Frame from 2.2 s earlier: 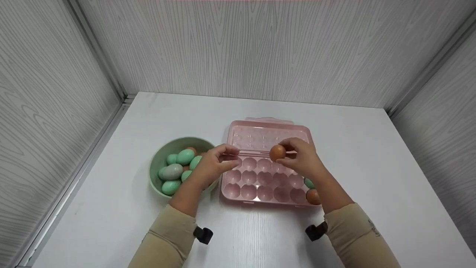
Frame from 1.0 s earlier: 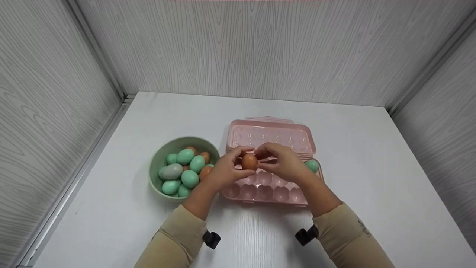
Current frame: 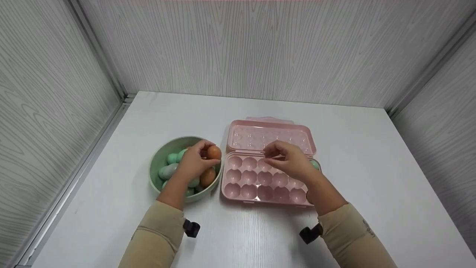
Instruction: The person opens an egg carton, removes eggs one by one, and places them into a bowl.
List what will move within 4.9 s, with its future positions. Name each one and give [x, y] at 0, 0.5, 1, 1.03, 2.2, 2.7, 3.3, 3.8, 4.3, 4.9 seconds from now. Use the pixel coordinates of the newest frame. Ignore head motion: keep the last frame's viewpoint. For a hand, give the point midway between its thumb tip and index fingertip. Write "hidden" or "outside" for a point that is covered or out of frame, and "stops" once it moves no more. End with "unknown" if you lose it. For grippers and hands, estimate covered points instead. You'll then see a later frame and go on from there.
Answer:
brown egg: [309, 197] [309, 197] [309, 197] [309, 197] [309, 197] [309, 197] [314, 196] [314, 195] [315, 194] [315, 183]
left hand: [215, 149] [215, 152] [212, 152] [211, 152] [215, 148] [225, 149] [226, 150] [228, 151] stops
right hand: [261, 154] [262, 155] [263, 155] [263, 155] [285, 154] [310, 174] [311, 190] [310, 192] [310, 190] [311, 179]

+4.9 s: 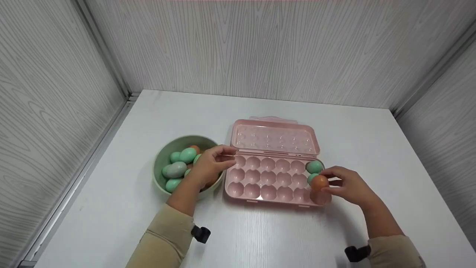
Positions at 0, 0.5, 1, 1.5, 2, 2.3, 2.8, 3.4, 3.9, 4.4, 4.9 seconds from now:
brown egg: [320, 183] [300, 166] [276, 162] [266, 162] [260, 159] [243, 153] [214, 142] [200, 141] [203, 143] stops
left hand: [233, 153] [245, 156] [261, 159] [265, 158] [259, 156] [243, 150] [214, 138] [202, 138] stops
right hand: [315, 179] [297, 162] [272, 158] [261, 158] [259, 156] [263, 156] [264, 157] stops

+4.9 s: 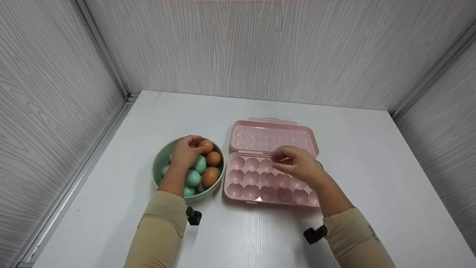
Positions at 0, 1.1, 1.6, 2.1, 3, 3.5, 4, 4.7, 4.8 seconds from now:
mint green egg: [315, 183] [315, 183] [315, 183] [314, 182] [314, 174] [296, 168] [274, 165] [264, 163] [263, 162]
left hand: [202, 138] [207, 136] [217, 141] [222, 145] [226, 149] [243, 154] [260, 160] stops
right hand: [267, 159] [293, 154] [310, 169] [310, 178] [310, 169] [292, 163] [270, 161] [259, 160] [258, 159]

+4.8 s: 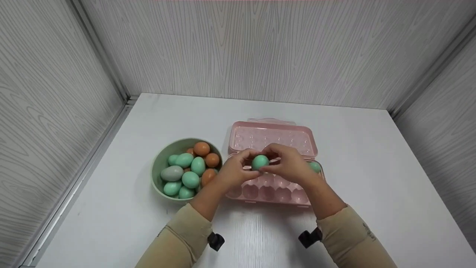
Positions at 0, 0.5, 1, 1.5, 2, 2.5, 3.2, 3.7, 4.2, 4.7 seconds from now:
mint green egg: [260, 163] [249, 160] [222, 153] [204, 158] stops
left hand: [259, 160] [249, 155] [221, 149] [205, 153] [203, 155] [201, 153] [198, 141] [220, 143] [241, 154] [243, 155]
right hand: [256, 160] [260, 156] [265, 156] [266, 155] [268, 155] [272, 154] [283, 151] [293, 150] [304, 153] [314, 160]

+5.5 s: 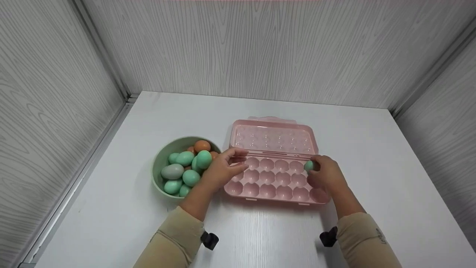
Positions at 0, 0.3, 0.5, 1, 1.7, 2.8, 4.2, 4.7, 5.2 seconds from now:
mint green egg: [311, 166] [311, 166] [311, 166] [308, 159] [284, 156] [259, 158] [197, 143] [184, 153] [186, 155]
left hand: [245, 155] [245, 155] [245, 156] [248, 157] [254, 158] [258, 155] [199, 138] [185, 147] [186, 150]
right hand: [306, 160] [306, 161] [307, 161] [303, 155] [280, 150] [258, 152] [271, 147] stops

